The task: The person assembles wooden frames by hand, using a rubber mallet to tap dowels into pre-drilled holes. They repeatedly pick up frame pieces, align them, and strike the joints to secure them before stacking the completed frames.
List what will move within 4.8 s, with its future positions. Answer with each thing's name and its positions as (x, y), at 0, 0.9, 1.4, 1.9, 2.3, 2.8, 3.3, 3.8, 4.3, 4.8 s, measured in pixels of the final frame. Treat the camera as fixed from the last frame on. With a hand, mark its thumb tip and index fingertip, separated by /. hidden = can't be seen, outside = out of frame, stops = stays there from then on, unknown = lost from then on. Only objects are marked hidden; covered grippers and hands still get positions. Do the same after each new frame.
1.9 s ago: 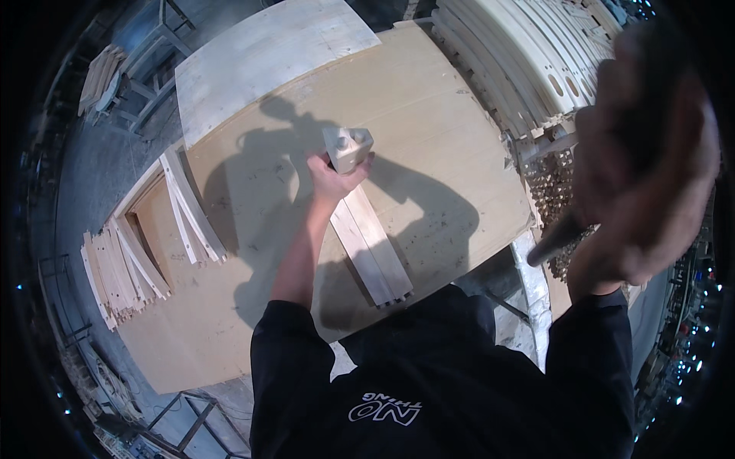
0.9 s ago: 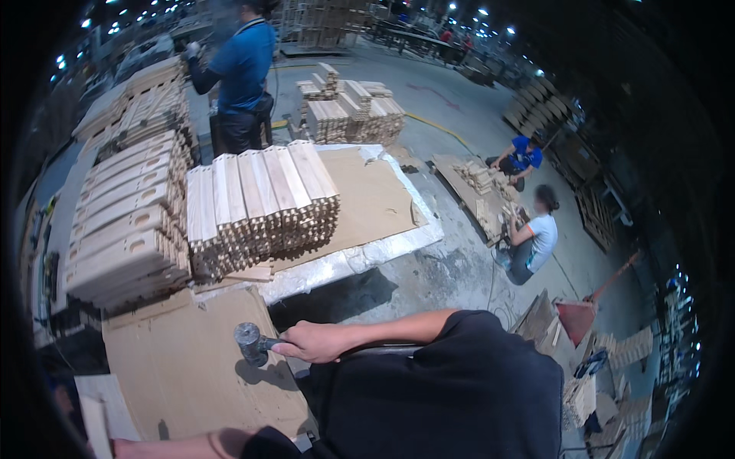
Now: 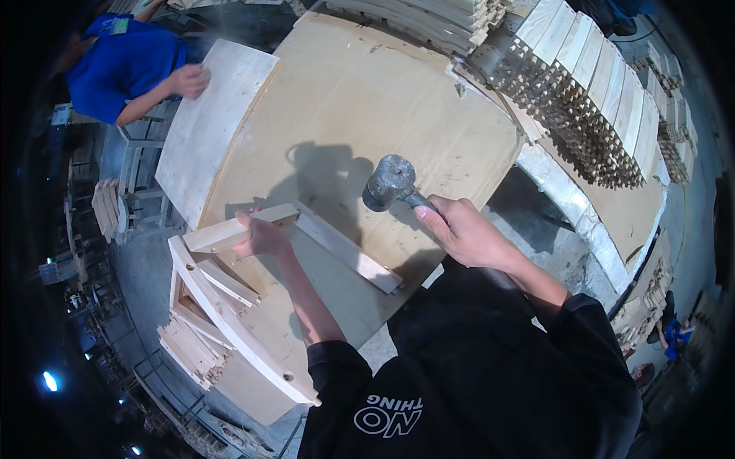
rubber mallet: (411, 196) (191, 235) (335, 227) (292, 271) (181, 398) (181, 398) (181, 398) (246, 309) (298, 343) (274, 325)
U-shaped wooden frame: (239, 229) (301, 263) (180, 268) (154, 325) (179, 313) (250, 303) (176, 275) (180, 280) stops
left hand: (241, 208)/(239, 216) (261, 207)/(253, 216) (159, 263)/(169, 261) (137, 328)/(141, 321) (129, 326)/(118, 336) (188, 333)/(215, 331) (193, 323)/(186, 325) (199, 319)/(180, 320) (195, 320)/(181, 318) (196, 311)/(186, 315)
right hand: (421, 208)/(431, 221) (227, 241)/(249, 221) (367, 209)/(384, 200) (326, 260)/(331, 246) (174, 281)/(167, 247) (252, 227)/(266, 213) (189, 283)/(208, 266) (302, 264)/(319, 245) (324, 332)/(323, 322) (284, 338)/(283, 329)

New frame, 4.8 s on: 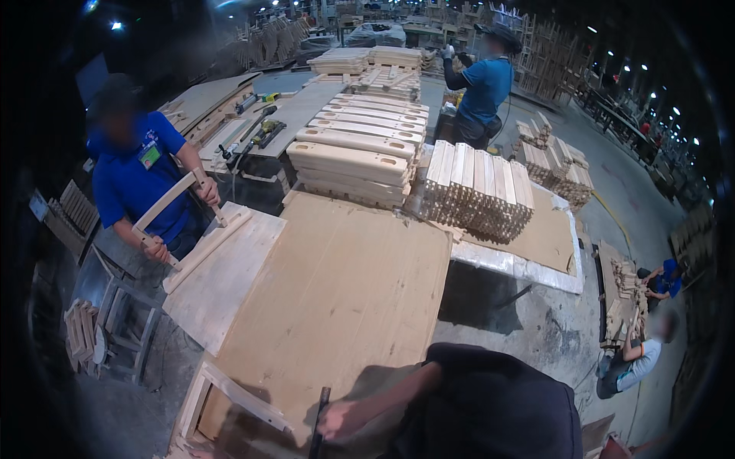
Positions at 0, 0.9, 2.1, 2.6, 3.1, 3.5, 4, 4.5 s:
rubber mallet: (318, 425) hidden (306, 440) stops
slotted wooden slat: hidden (357, 139) (370, 170) (378, 238) (355, 319) (362, 312) (379, 321) (411, 340)
slotted wooden slat: hidden (364, 126) (383, 156) (380, 209) (339, 290) (345, 285) (344, 289) (347, 262)
left hand: (217, 435)/(203, 441) (324, 338)/(315, 334) (356, 190)/(378, 182) (358, 245)/(376, 221) (359, 318)/(365, 310) (371, 328)/(346, 312) (391, 335)/(362, 327) (424, 347)/(398, 347)
right hand: (330, 436)/(327, 429) (393, 145)/(402, 141) (413, 195)/(427, 187) (446, 244)/(450, 225) (408, 283)/(396, 265) (347, 297)/(333, 276) (349, 300)/(334, 281) (343, 268)/(340, 245)

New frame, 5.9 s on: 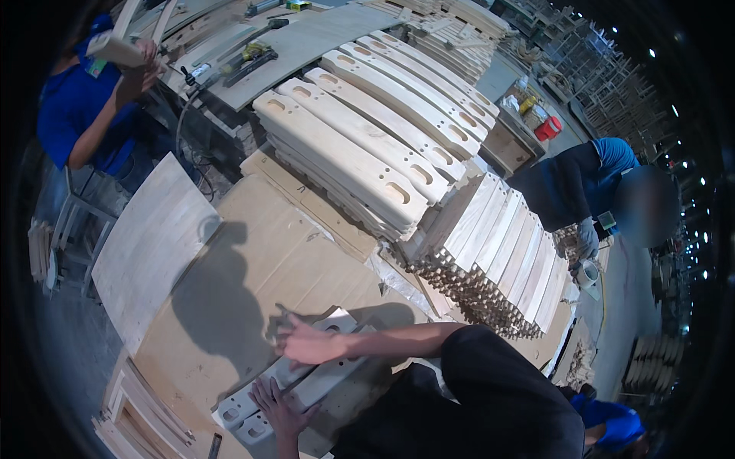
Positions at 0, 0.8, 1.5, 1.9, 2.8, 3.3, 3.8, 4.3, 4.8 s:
slotted wooden slat: (308, 390) (301, 376) (246, 351) (269, 365) (258, 368) (318, 396) (354, 367) stops
slotted wooden slat: (285, 369) (271, 368) (227, 372) (241, 382) (245, 395) (290, 376) (299, 385) stops
slotted wooden slat: hidden hidden hidden hidden hidden hidden (403, 112) (401, 114) (381, 213)
slotted wooden slat: hidden hidden hidden hidden hidden hidden (424, 98) (421, 93) (416, 191)
left hand: (318, 405)/(273, 377) (311, 391)/(260, 362) (256, 350)/(209, 373) (267, 347)/(224, 356) (234, 347)/(216, 332) (277, 400)/(251, 401) (277, 344)/(254, 336) (352, 153)/(320, 167) (337, 218)/(374, 216)
right hand: (295, 359)/(284, 342) (451, 133)/(466, 131) (446, 162)/(462, 153) (395, 222)/(380, 202) (285, 414)/(260, 369) (346, 387)/(295, 364) (449, 156)/(466, 153) (449, 160)/(469, 159) (416, 290)/(440, 284)

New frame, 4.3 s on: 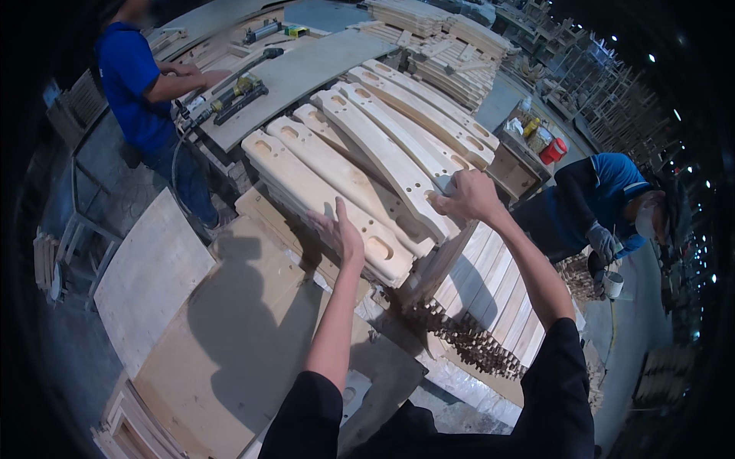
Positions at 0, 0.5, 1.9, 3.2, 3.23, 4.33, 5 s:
slotted wooden slat: (385, 161) (364, 265) (257, 392) hidden hidden (270, 421) (270, 421)
slotted wooden slat: (404, 138) (400, 244) (230, 369) hidden hidden (246, 401) (246, 401)
slotted wooden slat: hidden hidden hidden (423, 117) (426, 117) (220, 369) (225, 378)
slotted wooden slat: hidden hidden hidden (433, 97) (436, 98) (200, 341) (201, 358)
left hand: (338, 201)/(309, 212) (323, 267)/(363, 263) (230, 381)/(208, 373) (268, 369)/(254, 357) (269, 363)/(255, 350) (203, 398)/(192, 359) (193, 363)/(178, 354)
right hand: (439, 204)/(462, 202) (401, 343)/(426, 336) (286, 351)/(265, 336) (476, 150)/(489, 146) (477, 153)/(491, 148) (268, 334)/(251, 310) (250, 329)/(234, 313)

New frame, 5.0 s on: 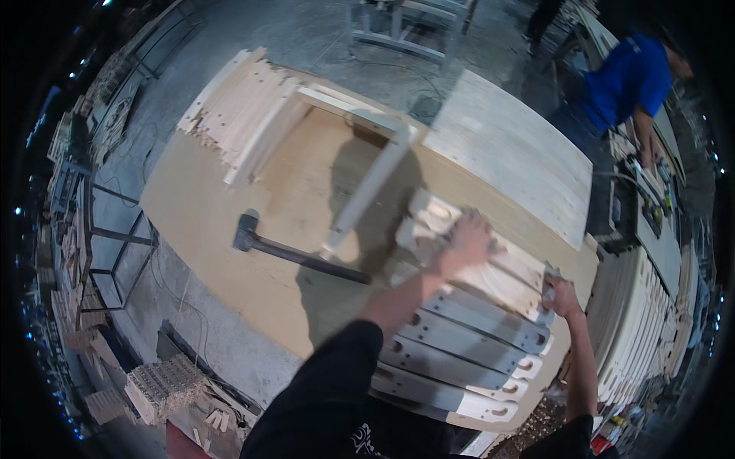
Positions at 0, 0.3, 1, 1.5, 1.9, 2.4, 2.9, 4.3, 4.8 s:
U-shaped wooden frame: (350, 120) (350, 120) (592, 242) (502, 257) (503, 264) (498, 292) (492, 315) (522, 255) (537, 257)
left hand: (500, 249)/(487, 219) (334, 135)/(309, 106) (490, 248)/(495, 219) (451, 239)/(454, 227) (444, 222)/(446, 214) (445, 225)/(445, 212) (433, 232)/(432, 218) (570, 266)/(616, 201) (614, 285)/(649, 227)
right hand: (540, 300)/(544, 279) (387, 195)/(413, 208) (581, 274)/(585, 266) (552, 281)/(568, 278) (536, 279)/(547, 273) (549, 277)/(554, 276) (553, 281)/(555, 281) (533, 272)/(543, 263) (542, 274)/(547, 267)

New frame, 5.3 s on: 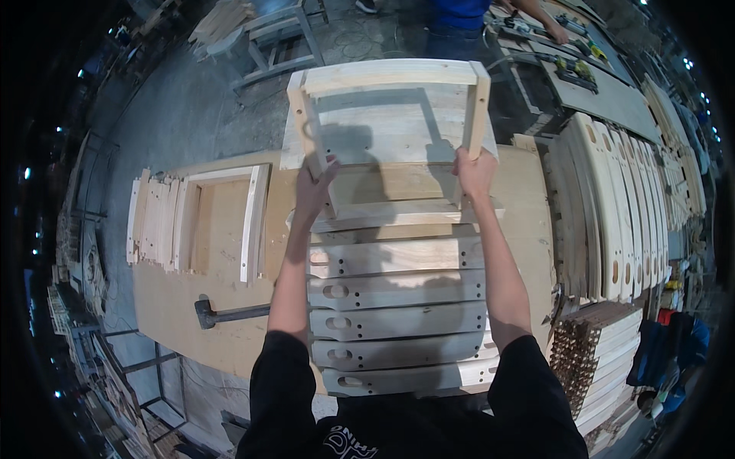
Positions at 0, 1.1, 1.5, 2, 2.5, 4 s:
U-shaped wooden frame: (390, 83) (360, 83) stops
U-shaped wooden frame: (220, 181) (223, 179) (342, 116) (423, 286) (412, 310) (364, 264)
slotted wooden slat: (396, 213) (387, 154) stops
left hand: (329, 163)/(325, 151) (182, 236)/(166, 232) (270, 264)/(243, 239) (345, 255)/(346, 251) (346, 259)/(346, 257) (321, 265)/(317, 257)
right hand: (459, 148)/(459, 156) (237, 245)/(255, 240) (430, 220)/(433, 210) (493, 252)/(496, 243) (489, 274)/(497, 259) (457, 263)/(470, 248)

